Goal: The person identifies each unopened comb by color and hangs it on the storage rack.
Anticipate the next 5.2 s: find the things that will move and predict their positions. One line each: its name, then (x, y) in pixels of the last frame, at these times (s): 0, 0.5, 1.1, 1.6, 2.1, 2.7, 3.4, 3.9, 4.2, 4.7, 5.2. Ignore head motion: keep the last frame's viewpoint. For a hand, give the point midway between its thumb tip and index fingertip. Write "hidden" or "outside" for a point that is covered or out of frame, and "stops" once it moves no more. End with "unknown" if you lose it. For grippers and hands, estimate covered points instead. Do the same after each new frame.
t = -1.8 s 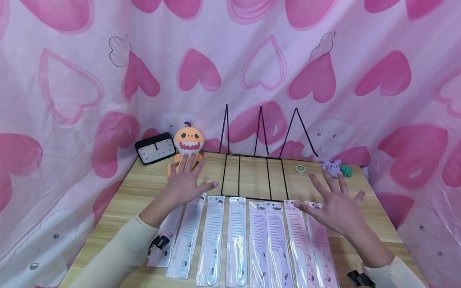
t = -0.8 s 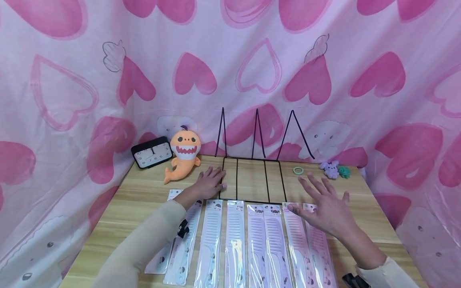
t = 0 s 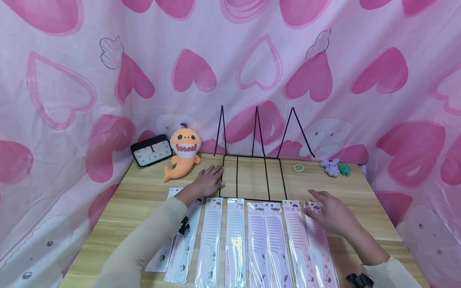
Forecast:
pink comb in clear packaging: (320, 246) (320, 246) (322, 243) (325, 224) (315, 193) (303, 182) (297, 177) (294, 163) (292, 160) (290, 157) (289, 153)
right hand: (308, 202) (319, 212) (322, 207) (328, 187) (326, 172) (321, 161) (314, 153) (311, 143) (310, 137) (309, 135) (307, 131)

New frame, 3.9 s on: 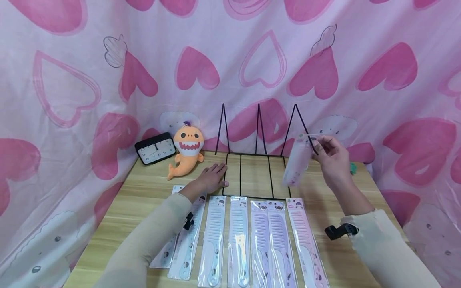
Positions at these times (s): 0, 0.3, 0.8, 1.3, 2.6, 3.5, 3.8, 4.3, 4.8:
pink comb in clear packaging: (297, 162) (296, 158) (294, 155) (293, 152) (289, 145) stops
right hand: (315, 141) (314, 135) (313, 133) (311, 129) (310, 147) (301, 206) (301, 207) (302, 207) (304, 200)

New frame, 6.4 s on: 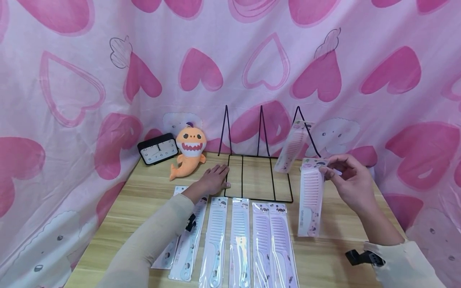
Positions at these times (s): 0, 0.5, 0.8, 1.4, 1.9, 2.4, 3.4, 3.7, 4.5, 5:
pink comb in clear packaging: (311, 198) (312, 193) (310, 190) (305, 177) (299, 169) (297, 161) (299, 152) stops
right hand: (328, 167) (332, 165) (330, 162) (323, 151) (318, 142) (316, 137) (318, 133) (321, 139) (298, 193) (286, 212)

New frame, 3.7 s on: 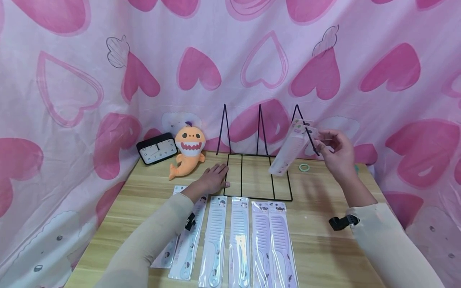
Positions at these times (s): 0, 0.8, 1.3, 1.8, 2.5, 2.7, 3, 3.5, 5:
purple comb in clear packaging: (282, 245) (282, 245) (282, 245) (282, 245) (282, 244) (282, 243) (283, 243) (284, 238) (267, 203)
right hand: (319, 138) (297, 192) (285, 211) (283, 211) (282, 211) (283, 210) (284, 208) (287, 198) (279, 167)

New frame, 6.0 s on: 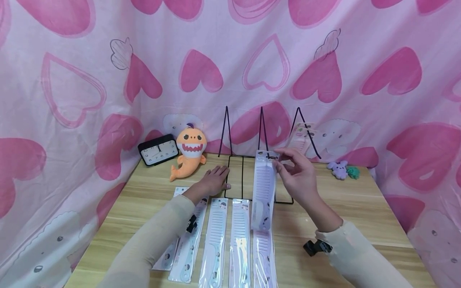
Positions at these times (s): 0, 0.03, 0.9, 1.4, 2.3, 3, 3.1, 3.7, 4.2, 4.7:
purple comb in clear packaging: (264, 191) (264, 190) (261, 166) (260, 158) (261, 150) stops
right hand: (276, 159) (276, 158) (271, 140) (271, 134) (273, 129) (273, 135) (274, 140) (274, 175) (270, 208) (265, 214)

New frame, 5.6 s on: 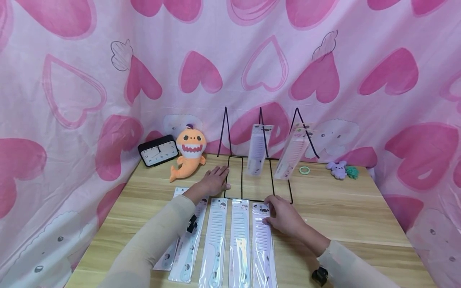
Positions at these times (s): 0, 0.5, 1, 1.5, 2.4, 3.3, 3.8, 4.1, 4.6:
purple comb in clear packaging: (264, 246) (263, 243) (266, 238) (268, 223) (265, 198) (263, 184) (261, 172) (261, 167) (261, 162)
right hand: (265, 214) (266, 211) (269, 199) (274, 184) (277, 165) (273, 153) (270, 141) (270, 138) (271, 135)

